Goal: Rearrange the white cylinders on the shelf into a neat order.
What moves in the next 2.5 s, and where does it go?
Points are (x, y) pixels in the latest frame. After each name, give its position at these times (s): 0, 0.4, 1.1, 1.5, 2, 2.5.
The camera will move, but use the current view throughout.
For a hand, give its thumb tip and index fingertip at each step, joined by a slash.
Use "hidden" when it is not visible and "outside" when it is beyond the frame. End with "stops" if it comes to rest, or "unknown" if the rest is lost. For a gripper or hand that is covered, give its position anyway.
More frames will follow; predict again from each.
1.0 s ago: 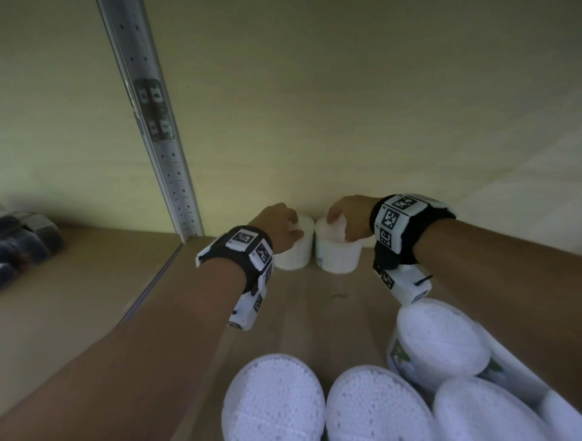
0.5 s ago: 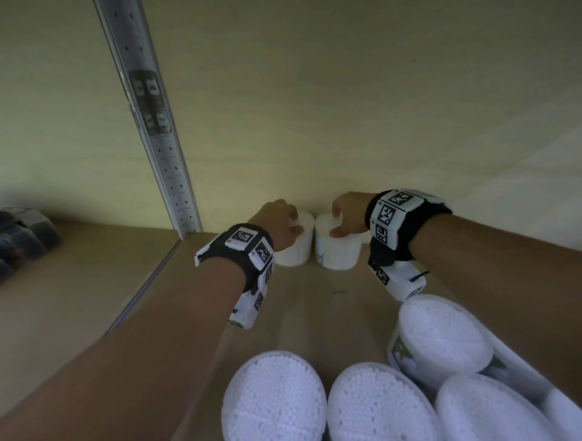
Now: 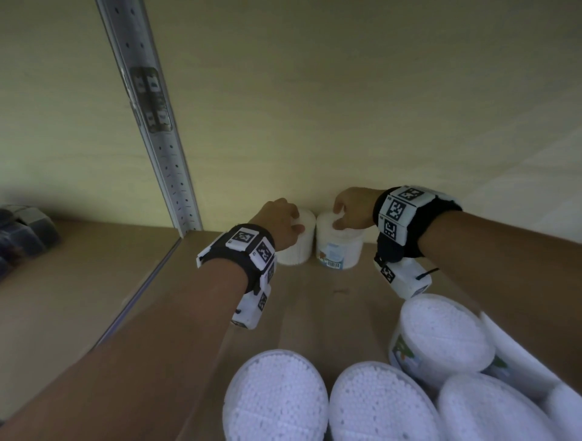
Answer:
right hand: (334, 222)/(340, 212) (338, 231)/(336, 211) (331, 231)/(342, 211) (337, 232)/(334, 208) (334, 240)/(334, 212) (341, 234)/(335, 210)

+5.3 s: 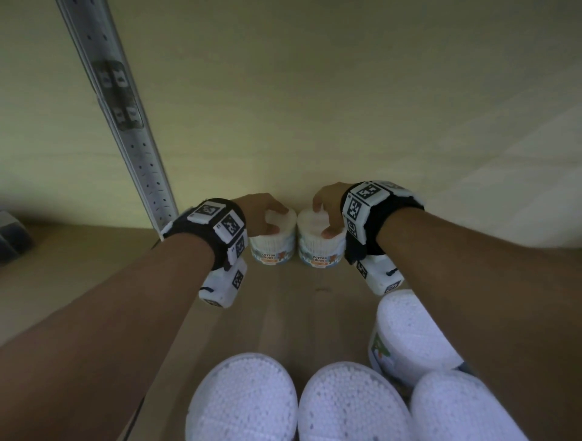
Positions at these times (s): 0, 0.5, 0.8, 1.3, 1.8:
white cylindrical cotton swab tub: (272, 239) (267, 265) (259, 303) (264, 331) (267, 344)
white cylindrical cotton swab tub: hidden hidden hidden (322, 313) (339, 339)
left hand: (279, 227)/(285, 206) (272, 260)/(281, 231) (266, 294)/(276, 256) (259, 338)/(277, 293) (266, 335)/(284, 300)

